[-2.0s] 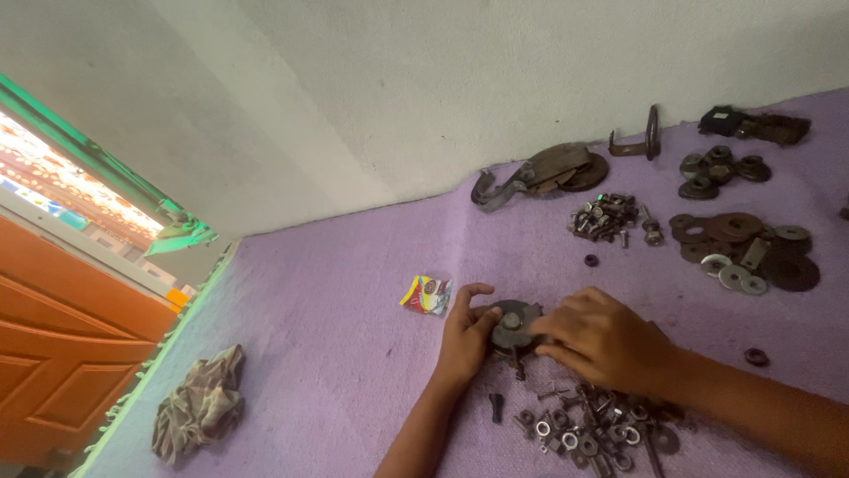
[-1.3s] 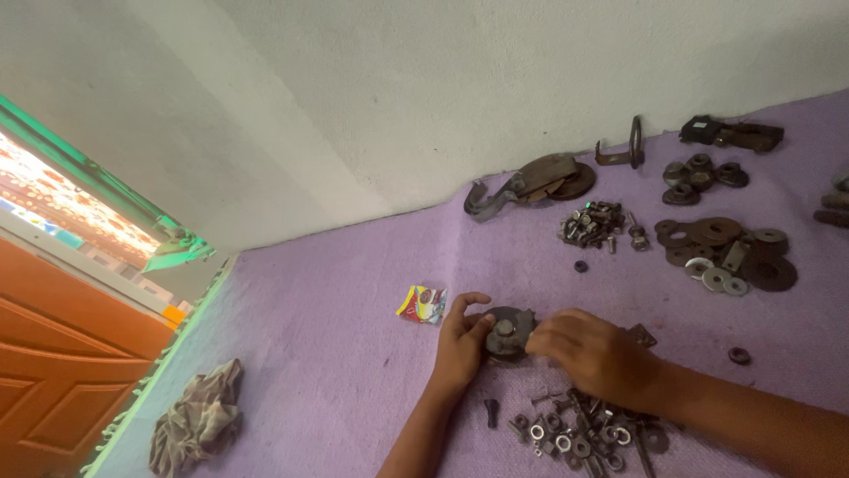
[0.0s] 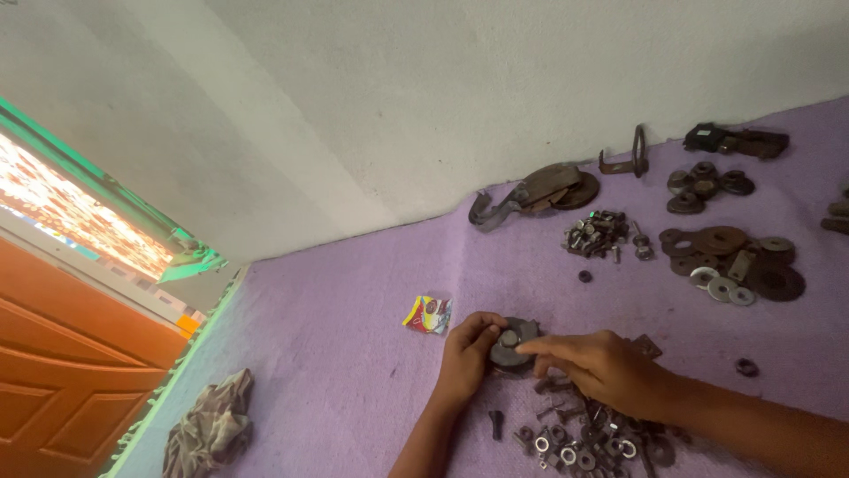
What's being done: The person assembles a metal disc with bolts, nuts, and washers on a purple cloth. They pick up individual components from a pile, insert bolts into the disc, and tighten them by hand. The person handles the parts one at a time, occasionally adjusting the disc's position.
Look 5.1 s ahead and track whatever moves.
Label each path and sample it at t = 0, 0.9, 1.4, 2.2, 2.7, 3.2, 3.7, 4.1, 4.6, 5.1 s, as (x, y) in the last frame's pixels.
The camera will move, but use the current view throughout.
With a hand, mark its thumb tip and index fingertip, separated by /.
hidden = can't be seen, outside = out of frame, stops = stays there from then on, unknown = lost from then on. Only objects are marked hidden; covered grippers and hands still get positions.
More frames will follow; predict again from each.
round metal disc with centre bolt: (512, 344) (516, 342) (483, 322) (495, 307) (508, 284) (501, 274) (503, 276) (505, 276) (497, 304) (497, 304)
pile of mixed nuts, bolts and washers: (590, 437) (590, 437) (590, 437) (590, 437) (590, 437) (590, 437) (590, 437) (590, 437) (590, 437) (604, 458)
left hand: (495, 328)/(505, 326) (499, 330)/(490, 306) (466, 320)/(461, 308) (491, 333)/(471, 297) (510, 308)/(487, 287) (507, 295)/(492, 289) (507, 298)/(493, 292) (506, 298)/(493, 289) (519, 367)/(505, 332) (531, 407)/(538, 386)
right hand: (556, 366)/(525, 344) (552, 405)/(536, 392) (546, 387)/(551, 372) (554, 381)/(561, 374) (566, 307)/(566, 309) (597, 271)/(587, 263) (576, 312)/(568, 278) (568, 332)/(553, 330) (622, 356)/(590, 324) (708, 360)/(674, 349)

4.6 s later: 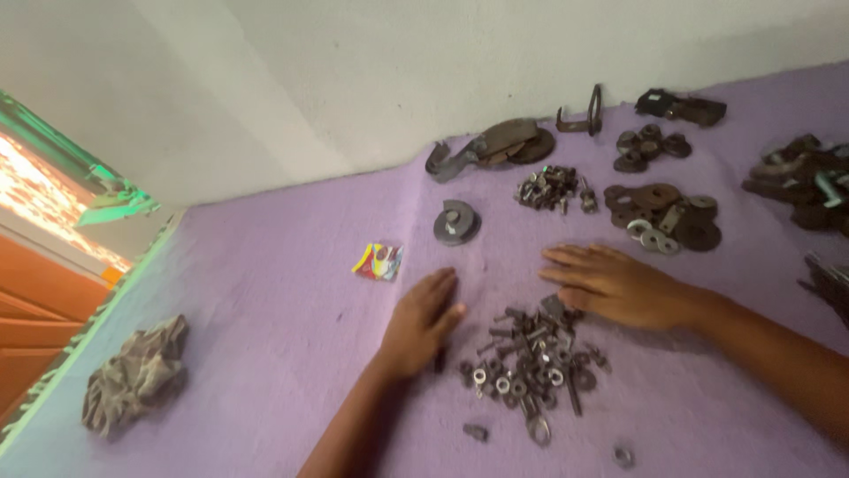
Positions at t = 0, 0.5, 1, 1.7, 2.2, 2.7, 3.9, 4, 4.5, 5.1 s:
round metal disc with centre bolt: (455, 222) (455, 222) (455, 222) (455, 222) (455, 222) (455, 222) (455, 222) (455, 222) (448, 232) (475, 254)
pile of mixed nuts, bolts and washers: (533, 361) (538, 384) (572, 394) (566, 349) (553, 363) stops
left hand: (466, 308)/(455, 275) (474, 340)/(483, 324) (529, 306)/(562, 312) (558, 378)/(565, 372) (543, 374)/(542, 370) (529, 365)/(523, 366) (533, 337)/(541, 325) (502, 308)/(503, 299) (432, 218)/(431, 219) (443, 243)/(445, 249)
right hand: (564, 299)/(537, 270) (641, 298)/(610, 293) (596, 341)/(578, 304) (599, 313)/(587, 308) (568, 346)/(560, 323) (587, 328)/(582, 318) (580, 336)/(578, 320) (579, 333)/(575, 317) (571, 335)/(567, 318) (581, 336)/(577, 321)

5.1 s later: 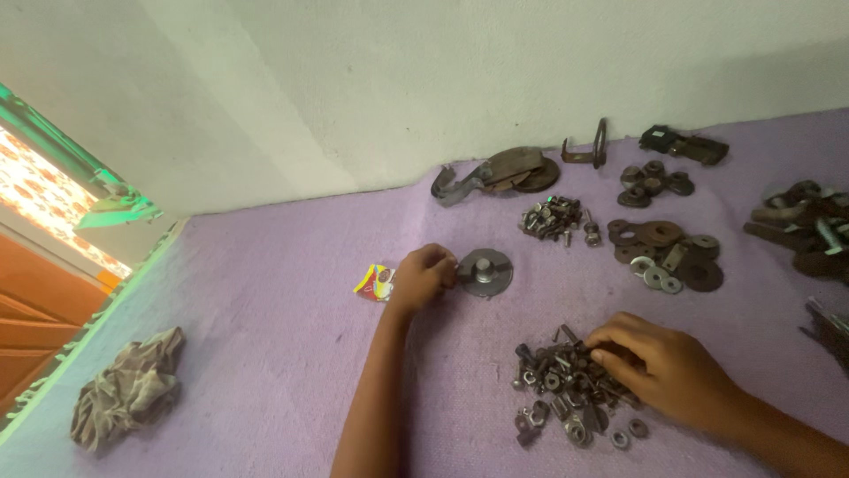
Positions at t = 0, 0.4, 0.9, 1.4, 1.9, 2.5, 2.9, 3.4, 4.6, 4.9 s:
left hand: (450, 260)/(452, 265) (459, 257)/(454, 257) (497, 292)/(512, 282) (571, 389)/(562, 378) (554, 345)/(544, 354) (516, 324)/(521, 320) (512, 316)/(517, 312) (507, 310)/(506, 298) (505, 353)/(510, 350) (508, 342)/(511, 339)
right hand: (591, 360)/(586, 345) (589, 362)/(584, 345) (592, 363)/(588, 348) (593, 365)/(588, 349) (594, 367)/(579, 346) (586, 345)/(576, 333) (555, 333)/(555, 330) (493, 260)/(493, 255) (544, 365)/(542, 357) (544, 366)/(544, 362)

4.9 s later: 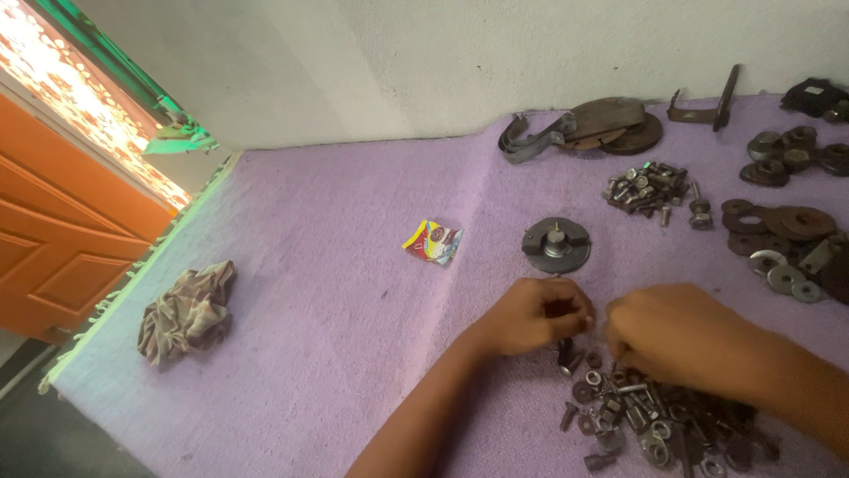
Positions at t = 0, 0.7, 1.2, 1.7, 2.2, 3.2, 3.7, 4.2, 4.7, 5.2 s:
small thin screw: hidden hidden hidden hidden hidden hidden hidden hidden (604, 302) (581, 295)
left hand: (582, 324)/(587, 321) (586, 312)/(589, 293) (598, 369)/(611, 364) (608, 388)/(613, 365) (617, 376)/(615, 361) (572, 291)/(575, 283) (577, 297)/(582, 285) (600, 367)/(610, 345) (603, 370)/(602, 355) (575, 290)/(571, 286)
right hand: (627, 359)/(626, 354) (591, 243)/(577, 228) (620, 305)/(619, 312) (641, 320)/(627, 293) (635, 322)/(623, 299) (597, 334)/(597, 309) (563, 216)/(568, 212) (604, 287)/(614, 281) (614, 300)/(612, 286) (594, 300)/(581, 275)

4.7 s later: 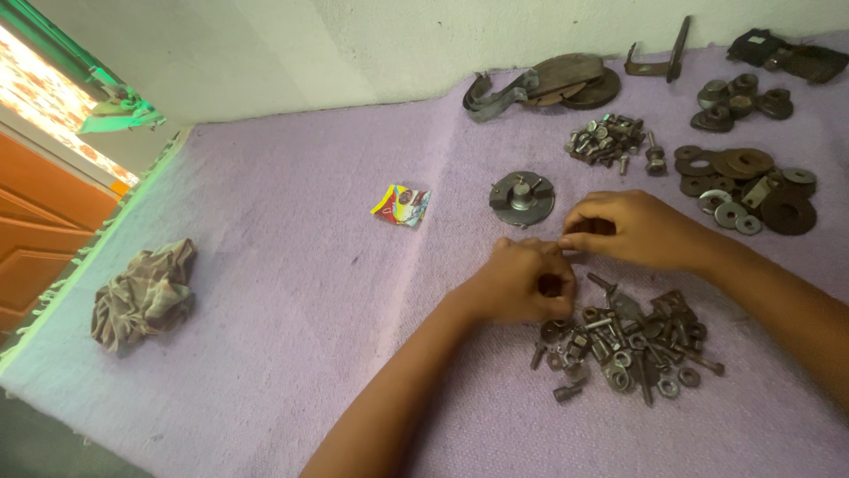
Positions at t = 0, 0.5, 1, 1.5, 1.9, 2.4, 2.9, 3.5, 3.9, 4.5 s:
small thin screw: (562, 247) (541, 241) (535, 164) (523, 174) (514, 182) (514, 182) (514, 182) (514, 182) (514, 182) hidden
small thin screw: hidden hidden hidden hidden hidden hidden hidden (578, 252) (565, 244) (520, 170)
left hand: (563, 312)/(562, 299) (537, 240)/(532, 237) (482, 192)/(494, 206) (498, 203)/(500, 215) (609, 369)/(604, 307) (547, 271)/(554, 255) (559, 296)/(565, 293) (568, 285)/(567, 269) (552, 249)/(546, 238) (507, 237)/(487, 210)
right hand: (572, 247)/(571, 235) (554, 248)/(542, 225) (541, 170)/(542, 162) (509, 192)/(509, 178) (553, 199)/(551, 192) (597, 284)/(592, 269) (616, 285)/(602, 274) (581, 267)/(579, 244) (584, 258)/(573, 234) (520, 174)/(521, 162)

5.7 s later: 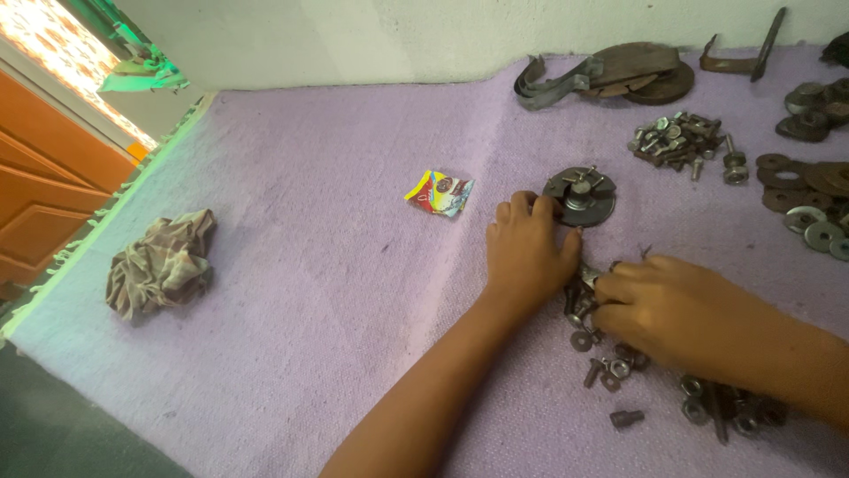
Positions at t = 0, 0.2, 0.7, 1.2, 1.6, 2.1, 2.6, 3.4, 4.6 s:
small thin screw: hidden hidden (595, 148) (593, 171) stops
left hand: (575, 236)/(553, 209) (577, 234)/(554, 209) (570, 229)/(551, 204) (564, 226)/(551, 203) (563, 225)/(553, 207) (560, 224)/(551, 208) (552, 220)/(546, 205) (556, 221)/(548, 203) (546, 218)/(538, 197)
right hand: (618, 344)/(613, 331) (612, 313)/(608, 293) (575, 164)/(575, 154) (595, 279)/(600, 271) (628, 302)/(625, 297) (584, 200)/(586, 190) (570, 180)/(570, 172) (604, 332)/(608, 312) (609, 144)/(614, 138)

